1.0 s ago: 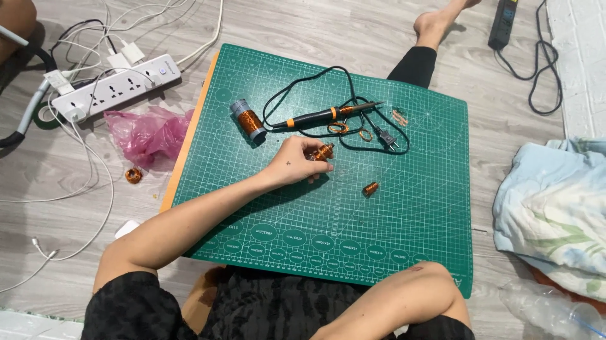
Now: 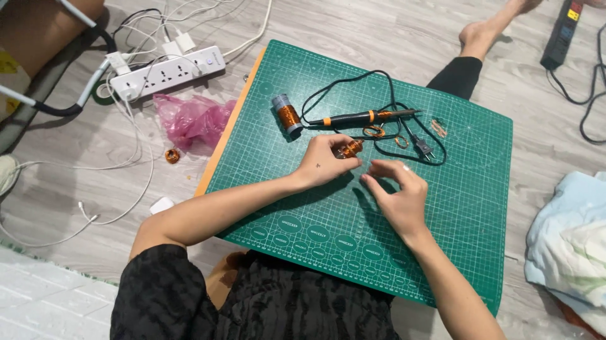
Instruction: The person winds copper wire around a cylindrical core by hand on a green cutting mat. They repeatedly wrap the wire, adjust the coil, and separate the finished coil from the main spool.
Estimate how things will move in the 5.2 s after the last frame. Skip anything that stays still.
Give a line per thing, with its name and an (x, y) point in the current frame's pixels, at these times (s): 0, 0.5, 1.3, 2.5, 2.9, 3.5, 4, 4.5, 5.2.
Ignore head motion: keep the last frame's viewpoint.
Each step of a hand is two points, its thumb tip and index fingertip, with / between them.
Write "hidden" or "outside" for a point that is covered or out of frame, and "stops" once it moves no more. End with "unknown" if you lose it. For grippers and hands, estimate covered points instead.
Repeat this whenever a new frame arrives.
cylindrical core wound with copper wire: (348, 149) (355, 155) (367, 182) (368, 185) (369, 183) (373, 163) (367, 150) (374, 171) (382, 190)
left hand: (355, 161)/(357, 149) (356, 162)/(364, 154) (360, 188)/(371, 175) (360, 192)/(370, 174) (360, 188)/(362, 172) (370, 172)/(374, 153) (366, 160)/(366, 143) (365, 176)/(372, 165) (372, 190)/(382, 182)
right hand: (362, 176)/(373, 161) (376, 172)/(368, 170) (374, 184)/(368, 183) (379, 172)/(381, 174) (377, 174)/(380, 175) (377, 172)/(371, 171) (377, 171)/(370, 167) (383, 170)/(377, 174) (383, 175)/(380, 172)

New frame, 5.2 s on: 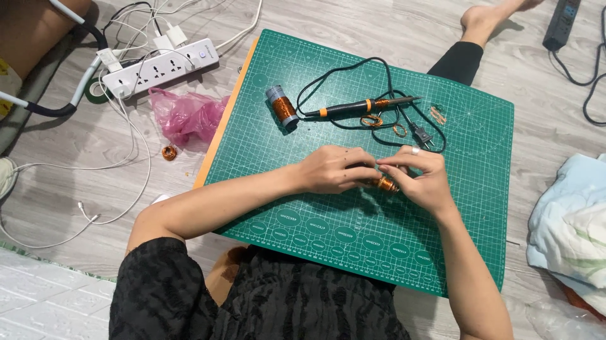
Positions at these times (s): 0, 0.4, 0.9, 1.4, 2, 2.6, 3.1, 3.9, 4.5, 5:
cylindrical core wound with copper wire: (382, 182) (377, 155) (369, 147) (374, 179) (370, 148) (372, 171) (380, 186) (369, 147) (373, 173) (378, 165)
left hand: (371, 182)/(381, 174) (367, 163)/(372, 147) (361, 157)/(365, 141) (365, 181)/(381, 160) (363, 157)/(367, 140) (365, 175)/(374, 156) (370, 186)/(384, 175) (363, 157)/(366, 140) (365, 176)/(378, 157) (370, 170)/(377, 156)
right hand: (382, 167)/(379, 164) (381, 164)/(374, 166) (375, 167)/(367, 163) (387, 157)/(389, 160) (375, 165)/(373, 169) (386, 157)/(385, 165) (383, 156)/(382, 159) (375, 163)/(374, 165) (382, 160)/(385, 167) (387, 158)/(382, 160)

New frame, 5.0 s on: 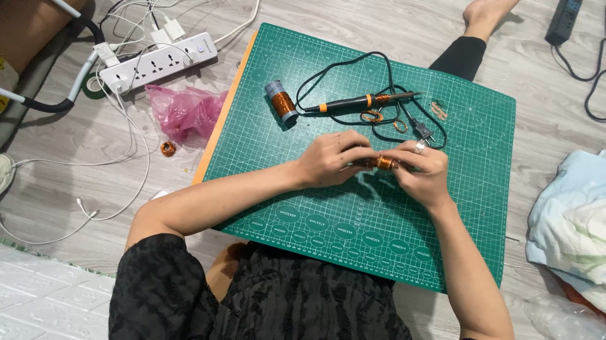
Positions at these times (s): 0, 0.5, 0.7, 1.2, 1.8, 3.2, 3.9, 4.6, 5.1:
cylindrical core wound with copper wire: (379, 162) (371, 144) (370, 143) (367, 161) (374, 167) (374, 166) (374, 152) (372, 155) (383, 176)
left hand: (371, 167)/(378, 153) (362, 153)/(367, 138) (360, 152)/(366, 137) (362, 165)/(366, 154) (367, 172)/(383, 150) (367, 171)/(380, 151) (371, 157)/(374, 140) (368, 159)/(373, 148) (374, 176)/(384, 165)
right hand: (388, 155)/(383, 157) (374, 159)/(371, 157) (369, 164)/(366, 163) (380, 156)/(378, 159) (388, 154)/(387, 156) (384, 157)/(386, 157) (386, 154)/(384, 154) (385, 158)/(383, 158) (388, 161)/(382, 161)

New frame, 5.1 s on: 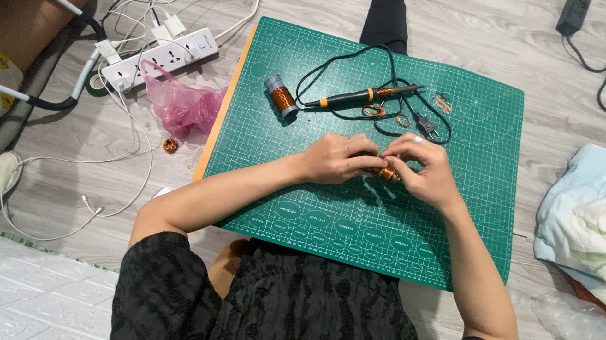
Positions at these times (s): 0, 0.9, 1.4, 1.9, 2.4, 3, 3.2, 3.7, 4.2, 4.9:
cylindrical core wound with copper wire: (383, 172) (375, 151) (375, 157) (373, 128) (373, 131) (378, 162) (383, 171) (376, 138) (373, 151) (384, 168)
left hand: (374, 172)/(384, 161) (373, 157)/(380, 137) (370, 165)/(379, 145) (369, 137)/(376, 117) (368, 142)/(374, 122) (369, 169)/(386, 141) (374, 175)/(392, 155) (371, 149)/(375, 128) (370, 158)/(383, 136) (376, 169)/(388, 157)
right hand: (389, 157)/(383, 157) (392, 156)/(376, 166) (381, 154)/(376, 150) (375, 157)/(371, 159) (378, 152)/(377, 157) (392, 141)/(390, 146) (394, 142)/(392, 144) (381, 152)/(379, 156) (385, 150)/(387, 151) (387, 151)/(388, 152)

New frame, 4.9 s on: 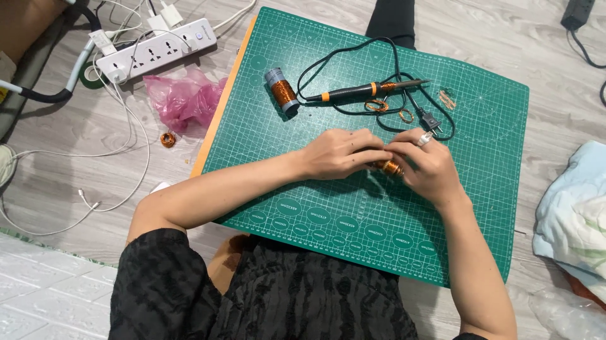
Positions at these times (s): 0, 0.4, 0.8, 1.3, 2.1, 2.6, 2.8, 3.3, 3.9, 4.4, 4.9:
cylindrical core wound with copper wire: (386, 165) (377, 133) (377, 146) (388, 164) (374, 126) (373, 149) (377, 160) (378, 146) (378, 141) (376, 134) (373, 154)
left hand: (378, 165)/(390, 153) (370, 142)/(375, 123) (370, 150)/(375, 141) (378, 165)/(392, 151) (372, 137)/(380, 112) (371, 155)/(384, 136) (368, 167)/(379, 150) (373, 153)/(382, 135) (370, 149)/(378, 130) (367, 145)/(375, 126) (367, 160)/(376, 141)
right hand: (390, 148)/(391, 148) (375, 151)/(377, 155) (389, 145)/(391, 152) (388, 145)/(389, 147) (377, 153)/(371, 161) (387, 154)/(381, 155) (397, 139)/(393, 144) (381, 146)/(380, 152) (381, 150)/(377, 155) (379, 148)/(378, 151) (386, 144)/(386, 147)

